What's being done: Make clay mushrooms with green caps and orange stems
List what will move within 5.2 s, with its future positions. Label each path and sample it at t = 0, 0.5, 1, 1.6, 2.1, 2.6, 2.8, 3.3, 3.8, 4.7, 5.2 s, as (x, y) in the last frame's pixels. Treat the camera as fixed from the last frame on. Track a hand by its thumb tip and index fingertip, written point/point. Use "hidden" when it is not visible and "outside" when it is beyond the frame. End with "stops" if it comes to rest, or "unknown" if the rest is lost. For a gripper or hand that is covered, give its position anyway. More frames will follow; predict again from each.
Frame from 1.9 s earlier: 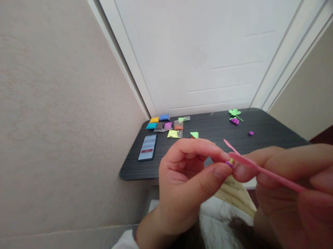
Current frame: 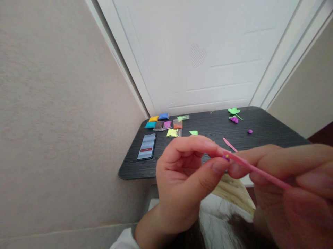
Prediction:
pink sculpting tool with paddle tip: (268, 176) (273, 172) hidden hidden hidden hidden (284, 161) hidden hidden hidden (263, 146)
tiny purple and yellow clay piece: (227, 158) (225, 159) (224, 158) (226, 154) (227, 155) (226, 153) (224, 148) (229, 156) (231, 157) (232, 158) (195, 137)
left hand: (227, 163)/(218, 153) (222, 163)/(212, 152) (220, 159)/(211, 133) (220, 151)/(215, 130) (224, 152)/(215, 129) (223, 152)/(215, 130) (221, 151)/(205, 124) (224, 167)/(197, 144) (225, 170)/(197, 141) (227, 166)/(205, 142) (192, 141)/(174, 122)

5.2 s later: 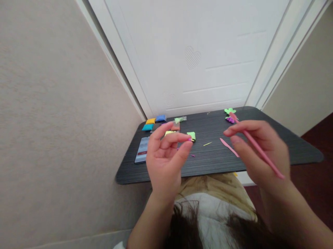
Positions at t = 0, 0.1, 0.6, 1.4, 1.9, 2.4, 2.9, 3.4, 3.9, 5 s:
pink sculpting tool with paddle tip: (258, 147) (230, 147) (220, 151) (221, 151) stops
tiny purple and yellow clay piece: (191, 140) (181, 134) (188, 139) (199, 146) (204, 144) (205, 137) (208, 133) (209, 134) (212, 135) (205, 145)
clay mushroom with green cap and orange stem: (191, 136) (191, 136) (191, 136) (191, 136) (191, 136) (194, 133) (200, 133) (203, 135) (194, 131) (192, 132)
left hand: (189, 144)/(170, 125) (180, 138)/(171, 127) (186, 139)/(185, 137) (198, 146)/(196, 138) (189, 140)/(186, 138) (193, 139)/(192, 137) (199, 141)/(198, 138) (202, 144)/(201, 141) (195, 141)/(197, 138) (194, 142)/(196, 138)
right hand: (233, 142)/(231, 132) (221, 146)/(218, 140) (220, 148)/(216, 145) (201, 148)/(199, 148) (206, 145)/(203, 145) (206, 138)/(204, 137) (208, 136)/(207, 134) (211, 136)/(210, 134) (212, 140)/(212, 137) (207, 146)/(206, 145)

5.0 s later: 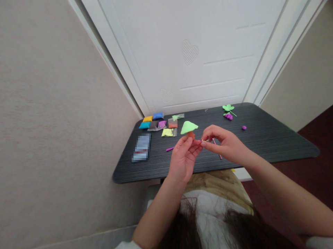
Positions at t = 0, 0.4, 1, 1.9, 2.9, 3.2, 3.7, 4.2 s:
tiny purple and yellow clay piece: (202, 142) (203, 142) (205, 144) (207, 145) (211, 139) stops
clay mushroom with green cap and orange stem: (189, 129) (188, 129) (191, 132) (194, 133) (201, 137) stops
left hand: (191, 139)/(193, 136) (191, 139)/(192, 136) (194, 144)/(194, 138) (197, 146)/(198, 139) (203, 151)/(201, 142) stops
right hand: (204, 144)/(203, 143) (206, 146)/(204, 141) (209, 146)/(208, 146) (210, 148)/(209, 147) (216, 146)/(213, 142) (216, 145)/(212, 140) (216, 145)/(215, 144) (217, 146)/(215, 143)

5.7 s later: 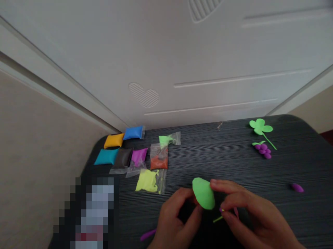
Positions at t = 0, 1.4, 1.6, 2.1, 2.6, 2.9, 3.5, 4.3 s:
tiny purple and yellow clay piece: (222, 210) (212, 187) stops
clay mushroom with green cap and orange stem: (203, 194) (189, 185) (200, 192) (206, 202) (206, 207) (208, 209) (196, 192) (202, 200)
left hand: (202, 207)/(203, 197) (190, 197)/(190, 186) (197, 206)/(198, 194) (203, 212)/(207, 199) (205, 215)/(208, 213) (204, 216)/(208, 209) (195, 201)/(201, 199) (203, 210)/(205, 202)
right hand: (230, 216)/(225, 216) (220, 187)/(215, 180) (229, 191)/(219, 179) (221, 205)/(213, 194) (219, 216)/(212, 202) (219, 220)/(210, 198) (219, 223)/(211, 183) (220, 212)/(210, 186)

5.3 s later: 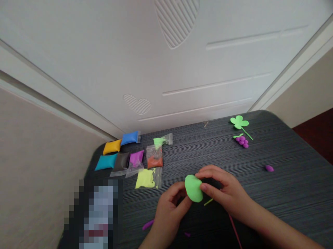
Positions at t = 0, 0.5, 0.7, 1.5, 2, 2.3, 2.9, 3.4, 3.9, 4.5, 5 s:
clay mushroom with green cap and orange stem: (194, 189) (191, 186) (192, 187) (194, 188) (194, 190) (192, 186) (197, 212) (194, 201) (192, 203) (185, 196) (182, 198)
left hand: (195, 196)/(195, 186) (190, 193)/(191, 186) (190, 194)/(192, 188) (192, 197)/(194, 188) (194, 198)/(195, 190) (193, 198)/(193, 186) (199, 222)/(200, 207) (195, 210)/(196, 194) (195, 209)/(196, 192) (193, 203)/(194, 189) unknown
right hand: (202, 187)/(195, 178) (202, 188)/(196, 183) (199, 187)/(194, 179) (201, 187)/(197, 181) (201, 186)/(196, 181) (209, 178)/(202, 177) (203, 211)/(195, 192) (203, 201)/(196, 190) (200, 202)/(194, 190) (194, 194)/(188, 190) unknown

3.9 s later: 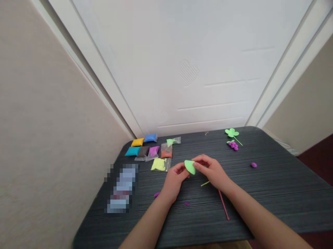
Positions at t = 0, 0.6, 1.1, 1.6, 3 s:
clay mushroom with green cap and orange stem: (190, 167) (186, 166) (184, 165) (181, 164) (178, 157)

